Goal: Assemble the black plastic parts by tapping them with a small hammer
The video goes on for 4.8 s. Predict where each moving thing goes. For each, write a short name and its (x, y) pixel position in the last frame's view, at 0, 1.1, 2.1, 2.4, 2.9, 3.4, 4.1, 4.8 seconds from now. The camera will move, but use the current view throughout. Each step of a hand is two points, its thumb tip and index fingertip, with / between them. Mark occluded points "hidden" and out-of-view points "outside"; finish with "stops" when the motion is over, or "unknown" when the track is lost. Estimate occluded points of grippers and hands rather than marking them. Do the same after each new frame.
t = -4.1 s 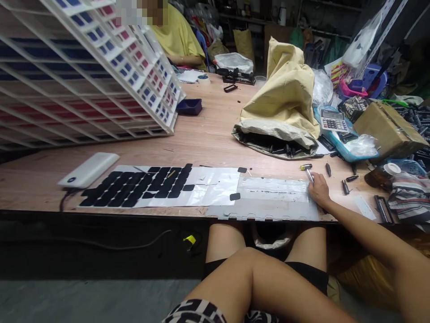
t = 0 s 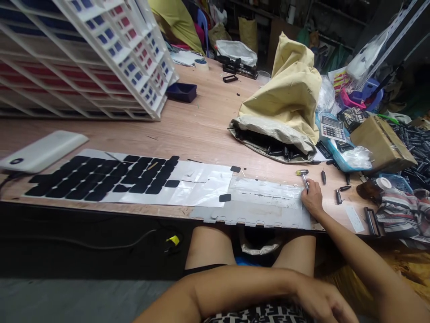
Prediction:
small hammer with yellow tip: (306, 183) (305, 183) (281, 205) (274, 204) (281, 205) (308, 192) (312, 191) (308, 191)
black plastic part: hidden (265, 154) (269, 192) (272, 192) (271, 192) (272, 192) hidden hidden
left hand: outside (269, 156)/(268, 156) (269, 195)/(272, 190) (268, 194)/(270, 194) (268, 194)/(272, 190) (268, 194)/(272, 190) (266, 244)/(272, 236) (290, 152)/(284, 152)
right hand: (307, 190)/(306, 180) (306, 190)/(306, 180) (283, 214)/(280, 202) (278, 212)/(273, 200) (281, 212)/(277, 200) (309, 199)/(308, 191) (314, 196)/(313, 190) (310, 202)/(308, 189)

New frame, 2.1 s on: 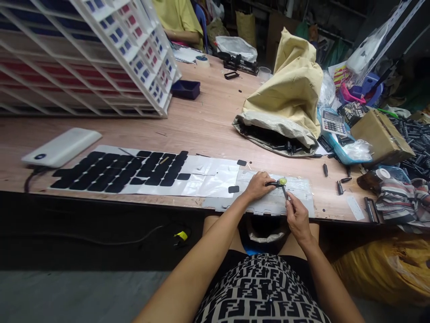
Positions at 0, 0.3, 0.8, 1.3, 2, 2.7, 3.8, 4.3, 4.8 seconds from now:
small hammer with yellow tip: (286, 195) (280, 194) (286, 194) (310, 184) (314, 183) (310, 183) (287, 190) (287, 191) (309, 184)
left hand: (274, 187)/(276, 182) (273, 186)/(274, 187) (273, 186)/(277, 183) (272, 186)/(276, 183) (272, 231)/(278, 224) (292, 147)/(287, 147) (276, 186)/(276, 182) stops
right hand: (288, 203)/(285, 192) (283, 201)/(278, 191) (286, 201)/(282, 191) (312, 190)/(310, 182) (316, 188)/(315, 182) (312, 193)/(310, 181) (293, 201)/(289, 195) (293, 204)/(290, 193) (311, 194)/(309, 187)

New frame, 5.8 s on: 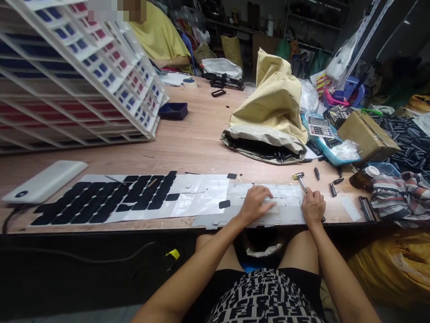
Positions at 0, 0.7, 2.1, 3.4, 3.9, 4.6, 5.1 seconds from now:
small hammer with yellow tip: (304, 188) (303, 188) (279, 200) (304, 186) (304, 186) (303, 186) (285, 194)
black plastic part: hidden (265, 165) (265, 189) hidden hidden hidden hidden
left hand: (274, 201)/(272, 197) (267, 169)/(265, 167) (266, 192)/(267, 188) (271, 240)/(266, 231) (262, 152)/(258, 153) (263, 192)/(263, 187) (264, 191)/(265, 187)
right hand: (308, 195)/(308, 189) (307, 195)/(307, 189) (286, 208)/(282, 199) (307, 193)/(307, 186) (307, 193)/(306, 187) (307, 193)/(307, 186) (291, 202)/(288, 195)

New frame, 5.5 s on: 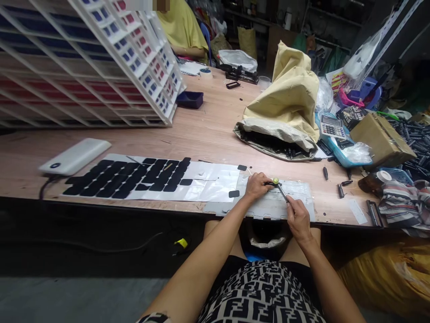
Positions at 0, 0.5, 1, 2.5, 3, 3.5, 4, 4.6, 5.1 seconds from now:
small hammer with yellow tip: (284, 195) (299, 188) (309, 182) (308, 182) (309, 183) (289, 190) (282, 193) (306, 185) (310, 183)
black plastic part: hidden hidden hidden hidden (272, 185) (272, 185) (273, 184) (273, 185) (275, 207)
right hand: (290, 203)/(285, 195) (304, 197)/(301, 190) (312, 189)/(311, 183) (311, 190)/(311, 184) (312, 190)/(311, 184) (295, 199)/(291, 191) (288, 205)/(284, 195) (310, 192)/(308, 186) (313, 190)/(313, 183)

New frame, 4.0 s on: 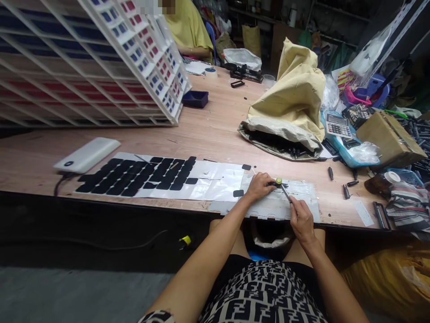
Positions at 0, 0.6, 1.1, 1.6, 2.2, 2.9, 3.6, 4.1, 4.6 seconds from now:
small hammer with yellow tip: (286, 194) (311, 185) (315, 183) (315, 182) (315, 182) (316, 183) (285, 196) (294, 197) (314, 183)
black plastic part: (277, 184) (277, 185) (279, 207) hidden hidden hidden hidden hidden hidden
left hand: (275, 187)/(276, 183) (274, 187)/(276, 183) (277, 209)/(279, 206) (280, 222)/(281, 217) (249, 141)/(247, 142) (275, 189)/(277, 184) stops
right hand: (293, 205)/(288, 196) (315, 193)/(312, 186) (318, 190)/(317, 184) (318, 190)/(318, 184) (318, 190)/(318, 184) (318, 190)/(318, 184) (293, 206)/(288, 198) (300, 206)/(296, 198) (318, 190)/(317, 184)

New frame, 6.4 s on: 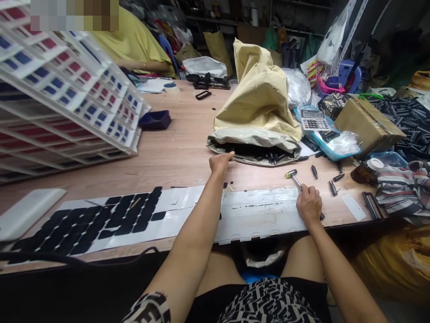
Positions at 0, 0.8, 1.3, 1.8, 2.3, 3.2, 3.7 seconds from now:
small hammer with yellow tip: (298, 186) (295, 191) (273, 209) (288, 199) (300, 186) (300, 182) (300, 182)
left hand: (236, 153)/(233, 156) (262, 200)/(262, 196) (263, 199)/(263, 195) (262, 200)/(263, 195) (262, 206)/(262, 202) (238, 161)/(238, 157) (235, 151)/(233, 150)
right hand: (303, 193)/(302, 186) (298, 200)/(296, 195) (281, 220)/(275, 209) (295, 209)/(291, 200) (303, 192)/(302, 185) (304, 189)/(303, 182) (303, 190)/(303, 182)

